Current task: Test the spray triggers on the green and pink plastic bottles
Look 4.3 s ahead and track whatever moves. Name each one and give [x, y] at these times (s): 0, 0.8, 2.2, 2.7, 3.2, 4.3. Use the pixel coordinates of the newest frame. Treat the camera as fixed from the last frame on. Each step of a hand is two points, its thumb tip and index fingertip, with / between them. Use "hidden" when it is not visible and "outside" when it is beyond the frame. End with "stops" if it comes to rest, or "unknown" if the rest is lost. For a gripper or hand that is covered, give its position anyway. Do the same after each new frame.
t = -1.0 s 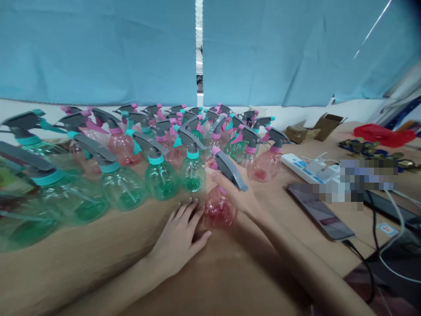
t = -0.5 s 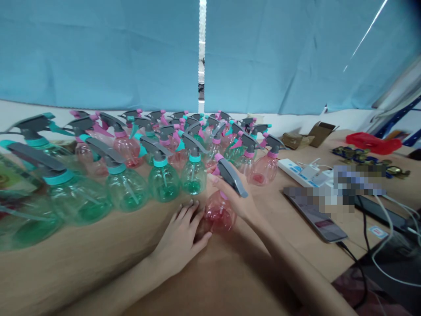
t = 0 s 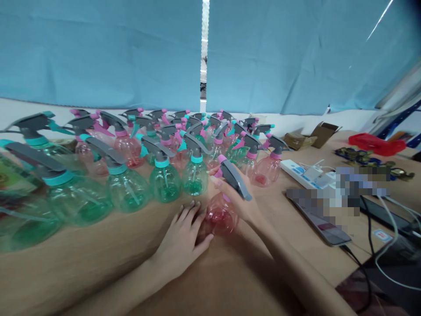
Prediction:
pink spray bottle with grey trigger head: [224, 205] [218, 199] stops
right hand: [213, 183]/[216, 178] [207, 178]/[208, 175] [208, 172]/[214, 182] [207, 178]/[203, 174] stops

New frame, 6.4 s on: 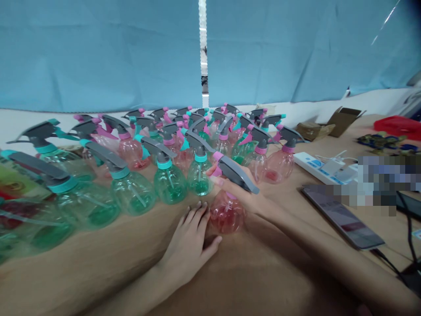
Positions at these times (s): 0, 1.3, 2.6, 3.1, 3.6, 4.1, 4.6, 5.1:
pink spray bottle with grey trigger head: [228, 202] [228, 202] [224, 206] [225, 209] [228, 182] [227, 168] [226, 166] [231, 161]
right hand: [213, 182]/[210, 175] [212, 179]/[218, 181] [211, 188]/[214, 181] [217, 205]/[223, 180] [223, 175]/[234, 169] [221, 161]/[230, 158] [218, 162]/[227, 153] [251, 172]/[254, 163]

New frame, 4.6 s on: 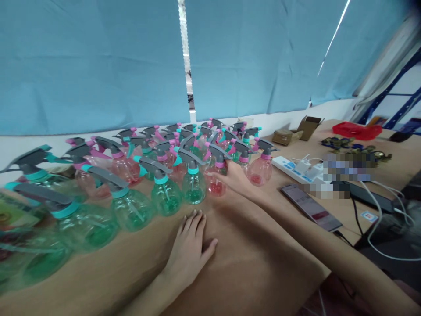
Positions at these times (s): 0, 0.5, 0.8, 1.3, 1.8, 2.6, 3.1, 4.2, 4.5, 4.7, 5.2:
pale pink spray bottle with grey trigger head: [243, 164] [243, 164] [243, 164] [244, 169] [266, 202] [244, 243] [226, 246] [216, 221] [214, 217] [210, 215] [210, 215]
left hand: [214, 239]/[207, 218] [213, 238]/[206, 217] [212, 236]/[205, 216] [208, 231]/[205, 215] [245, 236]/[231, 203] [245, 266]/[235, 220] [215, 266]/[208, 222] [209, 257]/[199, 229] stops
right hand: [210, 173]/[217, 164] [238, 179]/[240, 172] [248, 169]/[252, 163] [238, 167]/[243, 160] [254, 204]/[260, 193] [226, 230]/[215, 205] [210, 223]/[204, 211] [212, 194]/[207, 187] [207, 193]/[201, 183] [202, 194]/[195, 182] [202, 195]/[197, 191]

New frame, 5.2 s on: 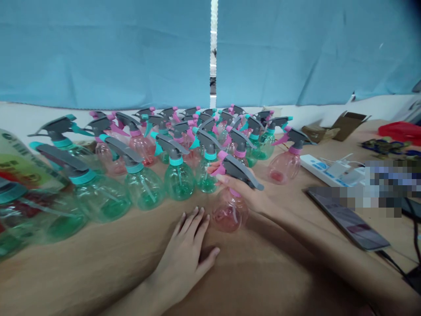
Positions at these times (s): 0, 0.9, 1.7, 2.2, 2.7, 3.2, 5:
pale pink spray bottle with grey trigger head: [230, 201] [233, 201] [236, 201] [235, 201] [235, 201] [236, 202] [238, 203]
right hand: [219, 180]/[215, 174] [222, 177]/[221, 178] [223, 175]/[222, 177] [224, 177]/[221, 174] [223, 178]/[221, 175] [223, 178]/[221, 175] [225, 178]/[226, 182]

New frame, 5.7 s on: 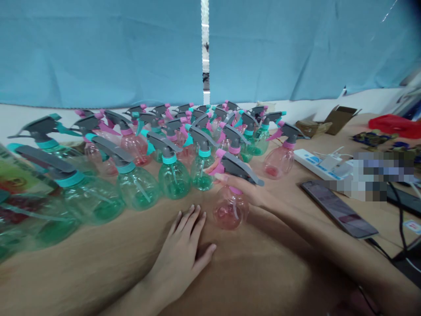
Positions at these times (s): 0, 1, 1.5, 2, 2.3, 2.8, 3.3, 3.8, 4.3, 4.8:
right hand: [217, 177]/[216, 176] [216, 179]/[213, 174] [216, 178]/[209, 169] [217, 178]/[210, 170] [217, 177]/[212, 168] [218, 177]/[219, 179] [218, 176]/[225, 181] [216, 177]/[216, 178] [215, 179]/[210, 167] [216, 179]/[209, 165]

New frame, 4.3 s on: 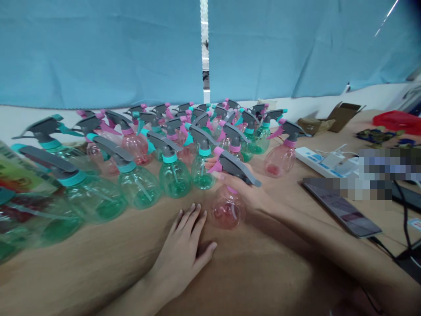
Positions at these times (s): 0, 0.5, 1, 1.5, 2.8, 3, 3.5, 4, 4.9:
pale pink spray bottle with grey trigger head: [229, 198] [229, 199] [229, 198] [229, 199] [229, 197] [226, 195] [236, 195] [263, 168] [258, 153]
left hand: [214, 243]/[207, 215] [214, 243]/[206, 215] [213, 243]/[206, 215] [214, 244]/[206, 215] [212, 243]/[206, 215] [212, 243]/[206, 215] [212, 240]/[206, 214] [209, 239]/[207, 212] [208, 230]/[208, 206]
right hand: [215, 177]/[209, 166] [215, 178]/[208, 163] [217, 177]/[208, 166] [216, 176]/[218, 176] [215, 180]/[215, 164] [212, 188]/[213, 173] [230, 200]/[239, 183] [261, 169]/[270, 154] [258, 156]/[266, 143]

